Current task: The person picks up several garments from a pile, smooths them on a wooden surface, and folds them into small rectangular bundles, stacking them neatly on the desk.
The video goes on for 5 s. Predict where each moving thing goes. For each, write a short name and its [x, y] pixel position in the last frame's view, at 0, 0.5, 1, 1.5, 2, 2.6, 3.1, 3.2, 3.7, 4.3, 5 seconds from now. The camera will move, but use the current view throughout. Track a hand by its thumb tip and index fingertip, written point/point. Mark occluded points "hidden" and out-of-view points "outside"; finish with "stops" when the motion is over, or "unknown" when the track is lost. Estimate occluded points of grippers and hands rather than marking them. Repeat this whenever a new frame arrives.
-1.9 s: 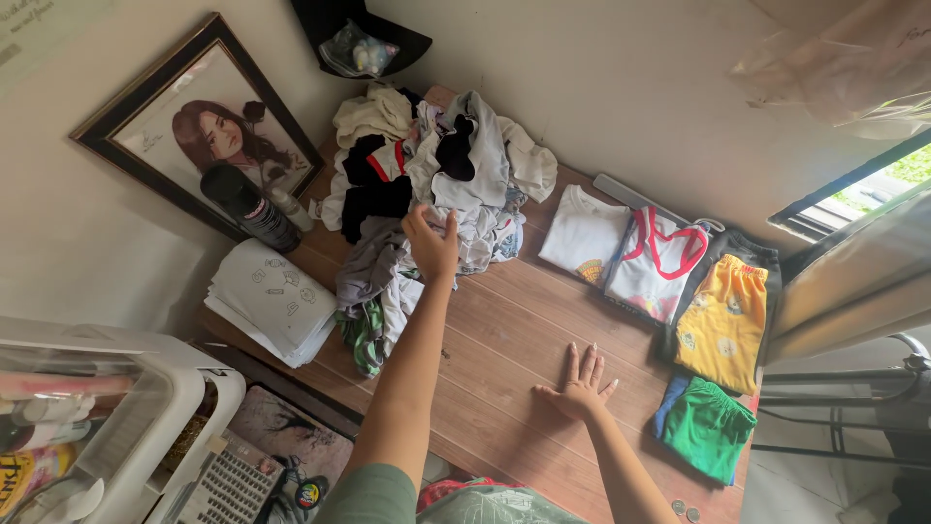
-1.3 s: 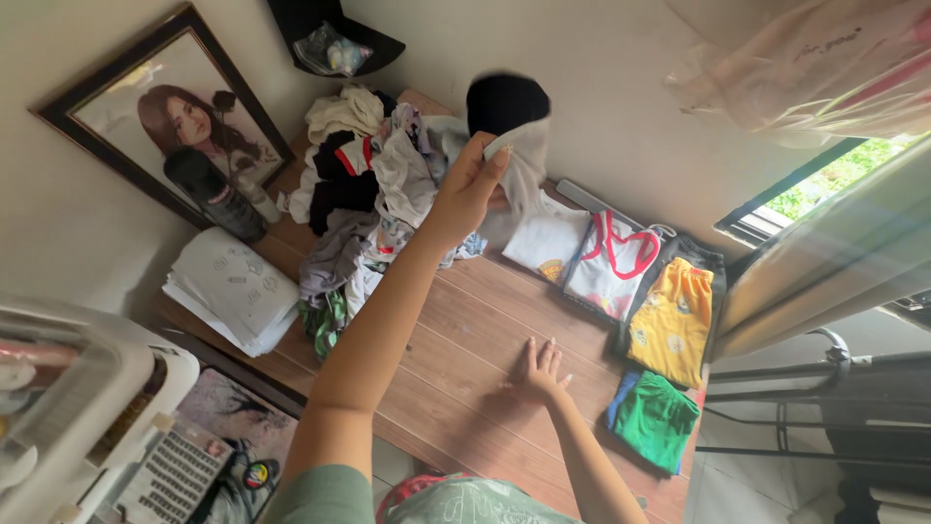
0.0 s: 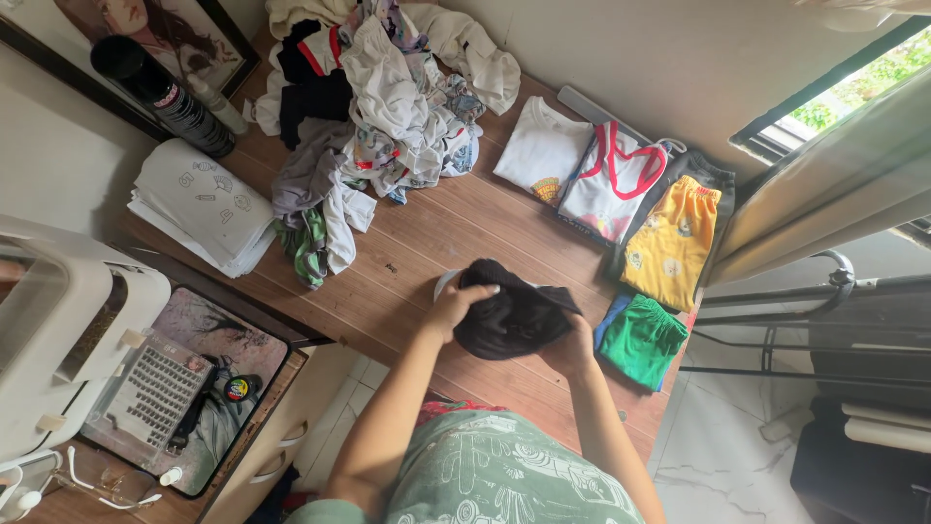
black shorts with yellow stripe: [509, 313] [504, 353] [518, 308] [517, 286] [533, 294] [551, 275] [519, 363] [518, 362] [552, 292] [538, 321] [547, 305]
left hand: [489, 286]/[488, 280] [474, 296]/[510, 297] [449, 269]/[463, 265] [438, 232]/[454, 225] [460, 281]/[464, 261] [489, 281]/[483, 261] [526, 301]/[535, 274] [530, 298]/[537, 277] [546, 302]/[536, 273] [536, 317]/[539, 272] [495, 311]/[500, 292]
right hand: [563, 304]/[535, 294] [614, 297]/[583, 291] [575, 359]/[605, 362] [592, 374]/[627, 349] [604, 316]/[604, 304] [605, 296]/[585, 239] [569, 417]/[575, 380] [579, 404]/[589, 378] [548, 325]/[575, 292] [554, 309]/[552, 274] [578, 320]/[562, 288]

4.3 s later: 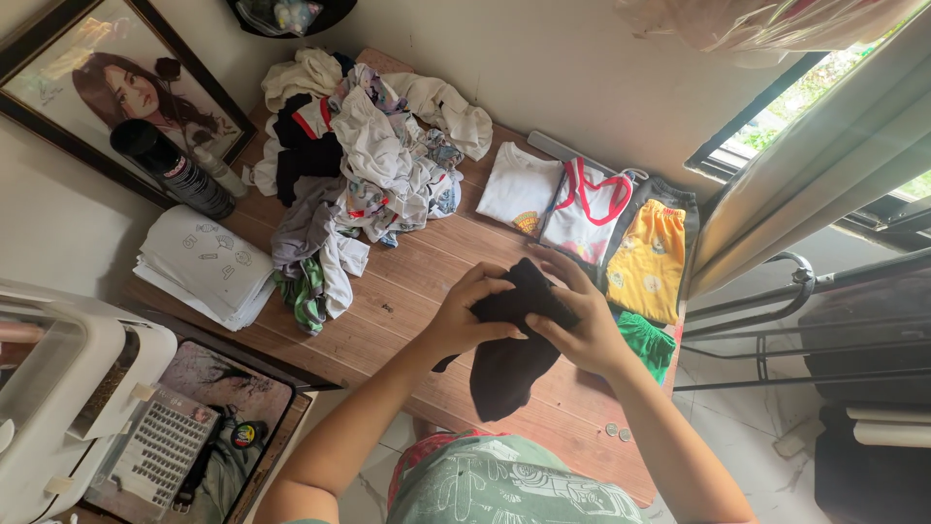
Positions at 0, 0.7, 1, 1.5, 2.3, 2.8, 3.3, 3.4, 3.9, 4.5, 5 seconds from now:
black shorts with yellow stripe: [512, 332] [526, 322] [525, 323] [483, 318] [493, 306] [501, 308] [505, 303] [505, 306] [511, 316] [491, 312] [492, 305]
left hand: [517, 334]/[515, 293] [484, 338]/[488, 320] [474, 344]/[471, 326] [411, 263]/[408, 252] [442, 377]/[458, 354] [437, 355]/[440, 341] [452, 307]/[448, 296] [454, 314]/[457, 301] [477, 323]/[456, 309] [467, 324]/[457, 322] [470, 329]/[458, 315]
right hand: [529, 322]/[524, 291] [555, 332]/[537, 305] [570, 329]/[549, 304] [565, 331]/[567, 307] [530, 345]/[537, 310] [537, 347]/[541, 314] [541, 340]/[552, 313] [554, 327]/[579, 314] [560, 326]/[577, 317] [481, 331]/[493, 295] [486, 334]/[492, 295]

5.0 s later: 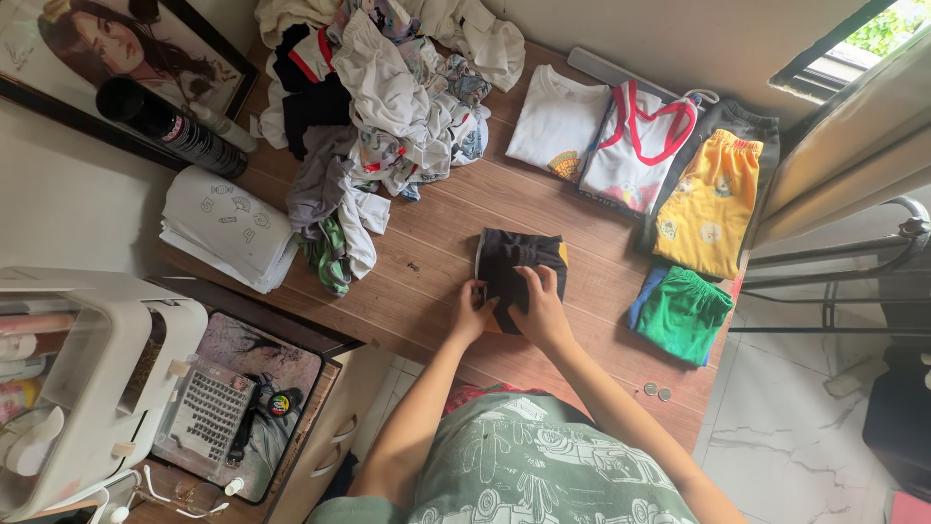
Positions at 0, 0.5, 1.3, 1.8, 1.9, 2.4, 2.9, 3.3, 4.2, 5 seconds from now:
black shorts with yellow stripe: [521, 274] [517, 275] [539, 298] [559, 322] [566, 323] [589, 313] [552, 304] [551, 321] [516, 311] [525, 303]
folded green and blue shorts stack: [681, 313] [681, 313] [681, 313] [681, 313] [681, 313] [681, 313] [681, 313] [687, 308] [561, 306] [570, 316]
left hand: [497, 297]/[485, 281] [507, 290]/[467, 287] [521, 288]/[477, 257] [533, 321]/[539, 318] [541, 320]/[540, 309] [586, 341]/[587, 307] [526, 309]/[544, 290] [533, 312]/[545, 310] [521, 294]/[537, 301] [547, 326]/[538, 293]
right hand: [514, 309]/[520, 268] [512, 351]/[507, 295] [579, 299]/[564, 290] [609, 318]/[588, 311] [607, 323]/[589, 314] [569, 355]/[593, 304] [652, 347]/[665, 290] [664, 335]/[655, 293] [549, 347]/[528, 307] [580, 313]/[611, 283]

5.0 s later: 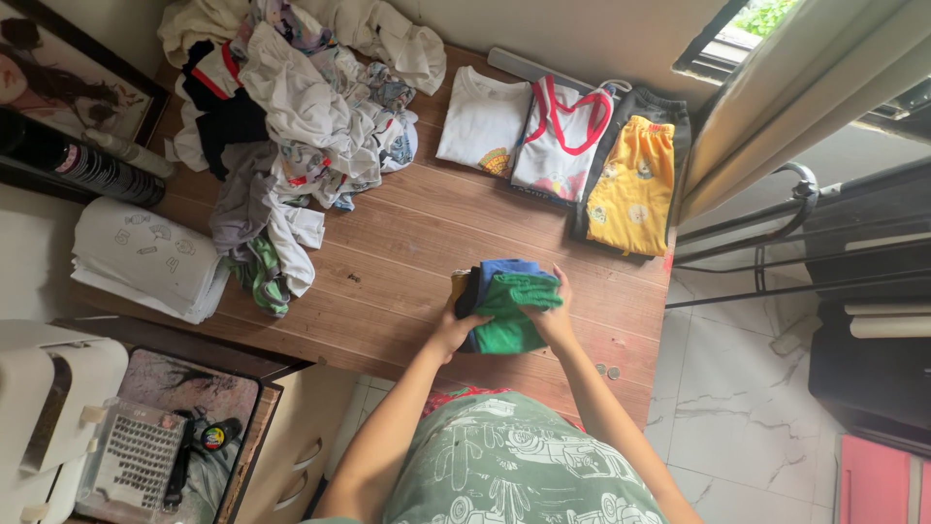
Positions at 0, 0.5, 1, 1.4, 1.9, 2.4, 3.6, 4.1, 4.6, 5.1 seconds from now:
black shorts with yellow stripe: [467, 298] [548, 291] [581, 293] [575, 287] stops
folded green and blue shorts stack: [514, 307] [598, 313] [635, 307] [623, 308] stops
white shorts: [291, 92] [291, 92] [291, 92] [291, 92] [291, 92] [292, 96] [472, 304] [481, 340] [466, 291] [472, 294]
left hand: [489, 319]/[479, 287] [568, 321]/[569, 269] [588, 294]/[574, 288] [458, 288]/[462, 287] [353, 172]/[328, 168] [308, 105]/[306, 97] [453, 333]/[433, 313] [430, 311]/[473, 308] [410, 262]/[445, 250] [413, 262]/[436, 263]
right hand: [521, 303]/[548, 271] [626, 308]/[623, 294] [648, 301]/[709, 293] [578, 298]/[599, 269] [554, 302]/[578, 269] [554, 300]/[572, 271] [538, 296]/[515, 306] [524, 301]/[504, 298] [524, 264]/[494, 259] [517, 263]/[497, 265]

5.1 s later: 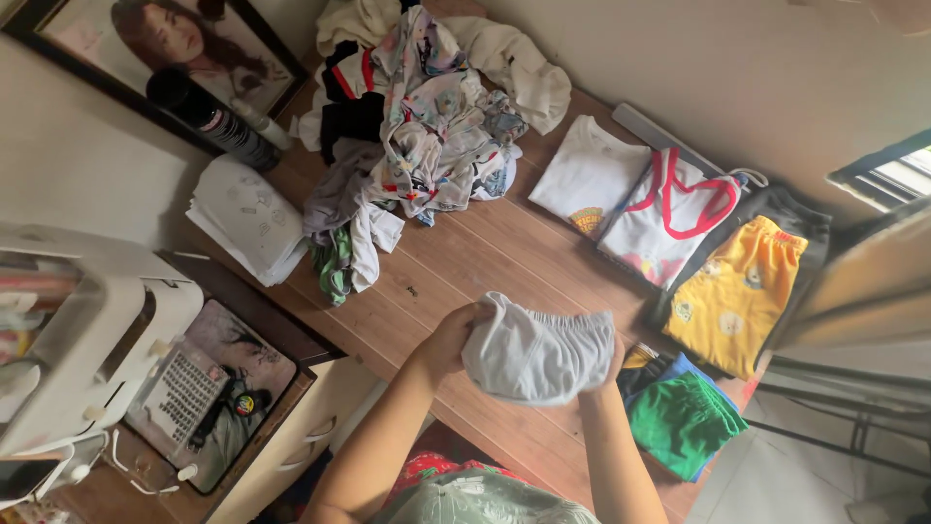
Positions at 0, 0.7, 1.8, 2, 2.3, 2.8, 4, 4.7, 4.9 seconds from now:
white shorts: [535, 354] [560, 377] [559, 306] [552, 300] [558, 292] [560, 327] [537, 316] [536, 359] [531, 367]
left hand: [488, 309]/[510, 315] [538, 327]/[551, 346] [491, 292]/[484, 274] [488, 307]/[488, 275] [475, 287]/[471, 267] [465, 338]/[466, 297] [470, 256]/[473, 246] [478, 318]/[485, 299] [484, 319]/[480, 304]
right hand: [590, 334]/[568, 329] [630, 367]/[619, 372] [612, 355]/[623, 329] [607, 367]/[614, 336] [606, 391]/[620, 361] [632, 385]/[649, 369] [651, 342]/[659, 314] [640, 343]/[648, 330] [637, 356]/[642, 348]

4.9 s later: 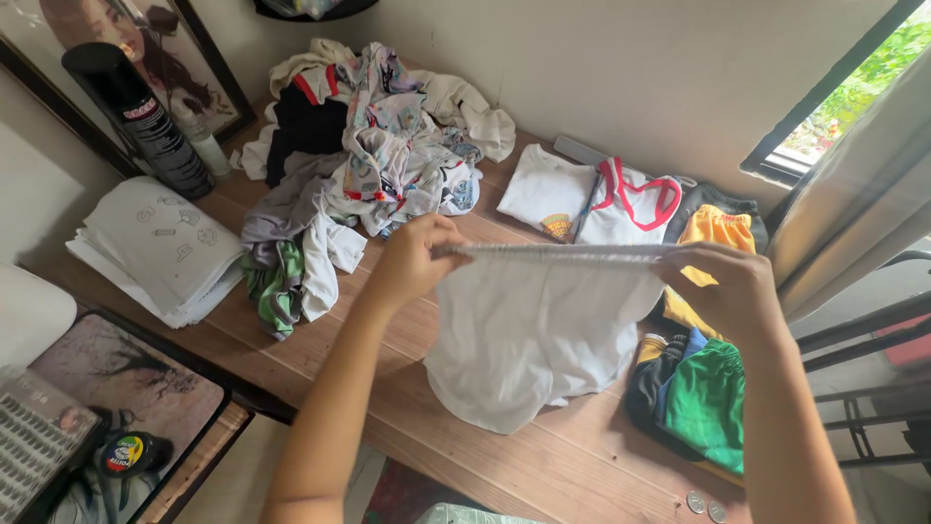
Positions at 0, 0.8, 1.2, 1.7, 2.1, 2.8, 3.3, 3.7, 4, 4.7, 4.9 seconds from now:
white shorts: [535, 329] [480, 385] [482, 390] [490, 407] [510, 371] [548, 305] [513, 282] [482, 348] [492, 348] stops
left hand: [474, 262]/[468, 242] [496, 318]/[489, 319] [466, 374]/[473, 351] [509, 397]/[522, 375] [537, 316]/[542, 286] [516, 324]/[514, 305] [398, 286]/[402, 275] [426, 291]/[419, 269] [533, 382]/[532, 338] [466, 438]/[465, 404] [468, 419]/[469, 406]
right hand: [659, 267]/[663, 255] [523, 374]/[514, 346] [532, 411]/[536, 387] [556, 422]/[574, 411] [592, 341]/[543, 327] [606, 280]/[538, 253] [618, 304]/[605, 251] [559, 369]/[556, 338] [570, 366]/[573, 338] [571, 362]/[568, 335] [568, 365]/[555, 344]

